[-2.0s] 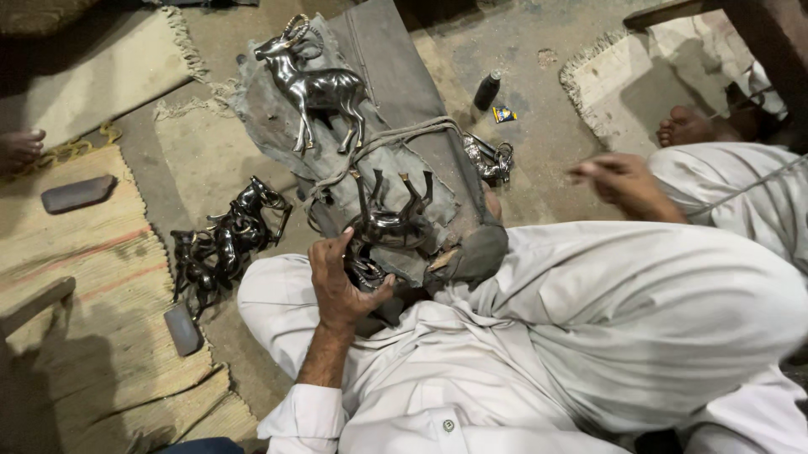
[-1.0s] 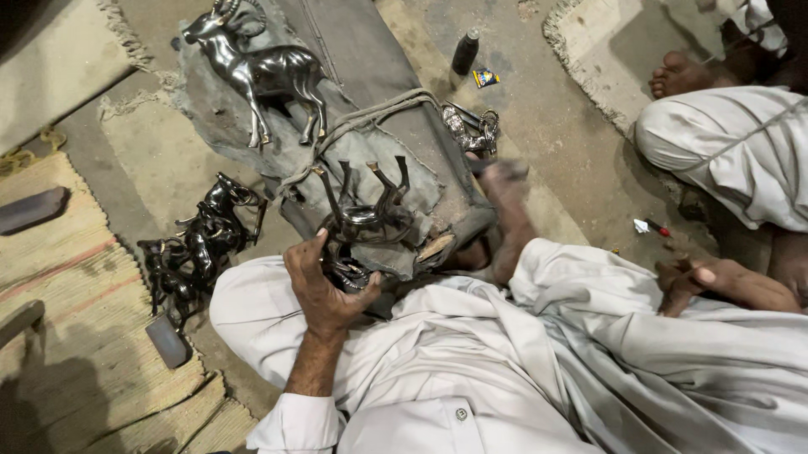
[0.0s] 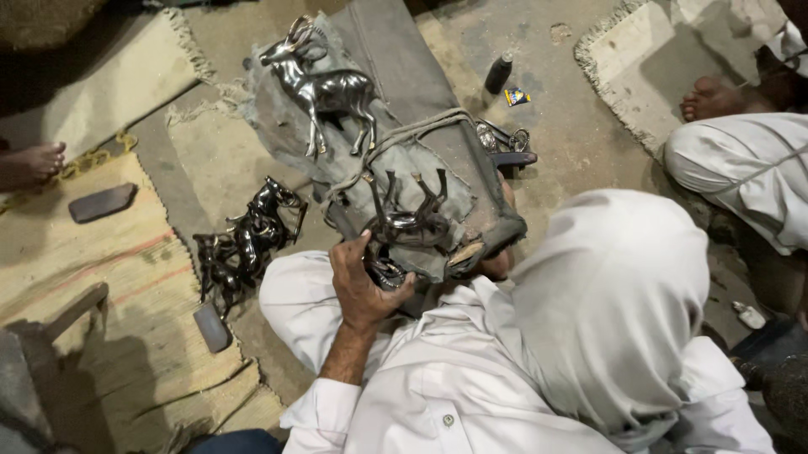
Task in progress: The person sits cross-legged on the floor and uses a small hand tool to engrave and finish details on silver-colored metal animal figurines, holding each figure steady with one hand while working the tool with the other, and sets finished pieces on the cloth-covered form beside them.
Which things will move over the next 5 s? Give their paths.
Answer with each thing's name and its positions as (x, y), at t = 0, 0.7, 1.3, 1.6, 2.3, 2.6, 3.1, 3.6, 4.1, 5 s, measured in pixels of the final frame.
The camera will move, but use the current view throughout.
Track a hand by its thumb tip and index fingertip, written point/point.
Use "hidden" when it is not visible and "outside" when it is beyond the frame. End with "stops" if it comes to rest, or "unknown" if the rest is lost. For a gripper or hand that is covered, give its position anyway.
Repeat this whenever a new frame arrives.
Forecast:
thin metal engraving tool: hidden (686, 217) (493, 171) (510, 146) (457, 160) (460, 159) (453, 152) (455, 153) (464, 158) (457, 154)
left hand: (414, 273)/(365, 233) (420, 273)/(371, 233) (422, 275)/(369, 228) (426, 276)/(372, 230) (435, 275)/(379, 232) (437, 273)/(381, 230) stops
right hand: (587, 238)/(593, 236) (656, 197)/(669, 198) (467, 189)/(466, 179) (486, 166)/(480, 156) (430, 179)/(427, 176) (431, 177)/(430, 174) (432, 183)/(433, 180) (436, 185)/(437, 180) (447, 191)/(445, 187) (433, 184)/(431, 178)

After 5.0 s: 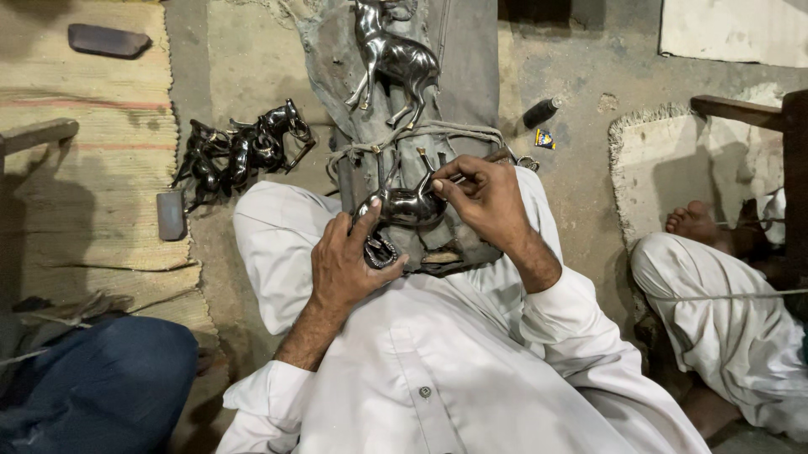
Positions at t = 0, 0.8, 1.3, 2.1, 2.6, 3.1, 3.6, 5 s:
dark silver metal antelope figurine: (403, 207) (403, 207) (403, 206) (391, 212) (388, 212) (389, 208) (394, 207) (402, 191)
thin metal engraving tool: (471, 169) (480, 186) (485, 187) (487, 209) (484, 210) (482, 209) (484, 201) (494, 177)
left hand: (405, 260)/(376, 198) (406, 258)/(377, 199) (399, 255)/(372, 198) (372, 230)/(350, 203) (365, 227)/(347, 202) (364, 221)/(346, 202) (369, 221)/(350, 199) (347, 158)/(348, 176)
right hand: (438, 184)/(438, 178) (457, 205)/(452, 199) (455, 205)/(454, 202) (453, 214)/(453, 207) (448, 215)/(447, 209) (459, 225)/(447, 224) (448, 206)/(446, 198) (442, 198)/(463, 163)

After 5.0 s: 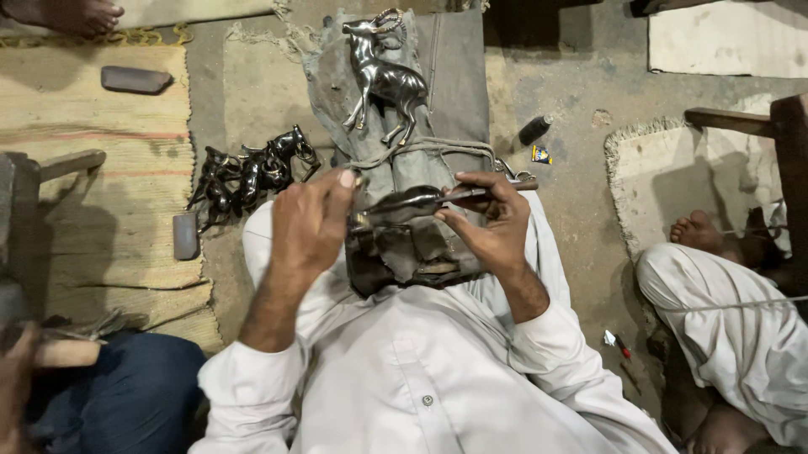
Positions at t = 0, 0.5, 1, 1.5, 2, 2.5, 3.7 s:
thin metal engraving tool: (490, 190) (493, 185) (486, 192) (483, 184) (481, 183) (479, 185) (478, 178)
left hand: (348, 175)/(350, 194) (380, 202)/(370, 164) (354, 185)/(346, 187) (352, 178)/(345, 180) (347, 175)/(344, 179) (349, 171)/(349, 173) (355, 165)/(352, 170)
right hand: (441, 212)/(460, 177) (462, 187)/(464, 178) (454, 193)/(456, 187) (449, 184)/(449, 179) (444, 186)/(445, 181) (441, 188)/(441, 186) (454, 199)/(445, 196)

